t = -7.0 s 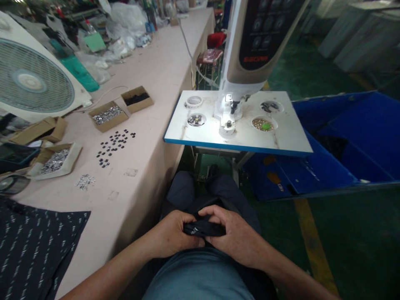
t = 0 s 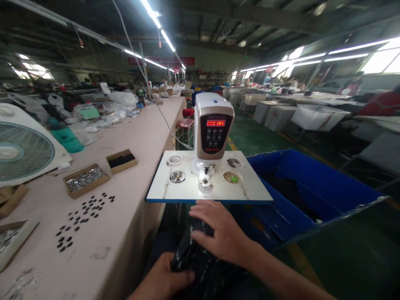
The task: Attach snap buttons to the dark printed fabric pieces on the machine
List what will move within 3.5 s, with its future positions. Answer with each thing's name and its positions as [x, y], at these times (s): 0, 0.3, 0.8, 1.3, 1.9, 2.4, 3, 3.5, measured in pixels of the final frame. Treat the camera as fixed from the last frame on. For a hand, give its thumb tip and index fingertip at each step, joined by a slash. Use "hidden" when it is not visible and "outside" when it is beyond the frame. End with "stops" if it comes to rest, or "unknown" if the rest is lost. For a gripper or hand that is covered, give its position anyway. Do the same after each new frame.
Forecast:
dark printed fabric piece: hidden [229, 268] [251, 200] [230, 168] [234, 163] [222, 175] [219, 178] [216, 184]
right hand: [196, 227]/[191, 211] [203, 255]/[201, 242] [212, 223]/[214, 225] [210, 196]/[212, 201] [211, 190]/[211, 199] [207, 177]/[211, 183] [206, 176]/[208, 179] [207, 176]/[208, 177]

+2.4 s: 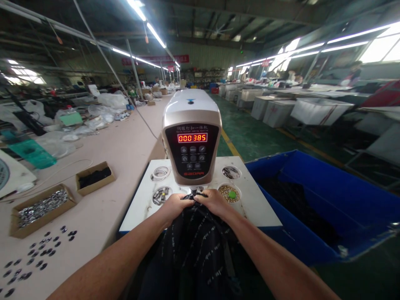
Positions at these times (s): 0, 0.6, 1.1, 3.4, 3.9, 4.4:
dark printed fabric piece: [196, 246] [194, 241] [192, 244] outside outside hidden
left hand: [195, 203]/[195, 203] [194, 201]/[193, 202] [189, 196]/[187, 200] unknown
right hand: [195, 197]/[201, 204] [194, 195]/[198, 197] [197, 193]/[199, 193] [285, 271]/[277, 260] outside unknown

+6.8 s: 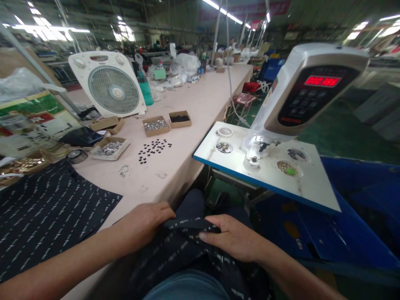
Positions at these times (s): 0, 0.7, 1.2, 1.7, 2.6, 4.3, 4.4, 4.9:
dark printed fabric piece: [188, 246] [191, 237] [191, 234] [189, 235] [188, 231] hidden [196, 229] [191, 247]
small metal snap part: hidden hidden hidden hidden hidden [151, 164] [162, 179] [194, 230]
left hand: [162, 225]/[172, 228] [168, 223]/[172, 223] [182, 225]/[178, 231] [186, 221]/[187, 229] [183, 234]/[184, 233] [186, 231]/[186, 230] [182, 235]/[184, 230] [183, 240]/[192, 238]
right hand: [199, 236]/[205, 243] [195, 221]/[200, 228] [194, 233]/[194, 224] [194, 220]/[195, 223] [191, 215]/[190, 221] [154, 166]/[153, 168] [164, 179]/[164, 181] [196, 233]/[197, 226]

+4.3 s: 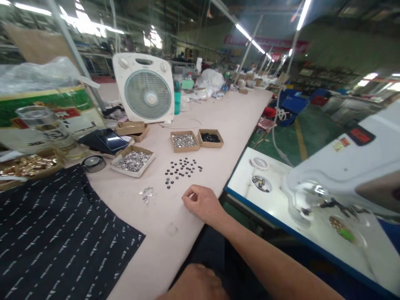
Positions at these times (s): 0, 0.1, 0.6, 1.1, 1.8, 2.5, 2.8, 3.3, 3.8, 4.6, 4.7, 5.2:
small metal snap part: [183, 197] [199, 225] outside outside outside hidden hidden hidden hidden hidden hidden hidden
right hand: [187, 200]/[185, 203] [202, 226]/[202, 229] outside outside outside outside outside outside outside outside outside outside

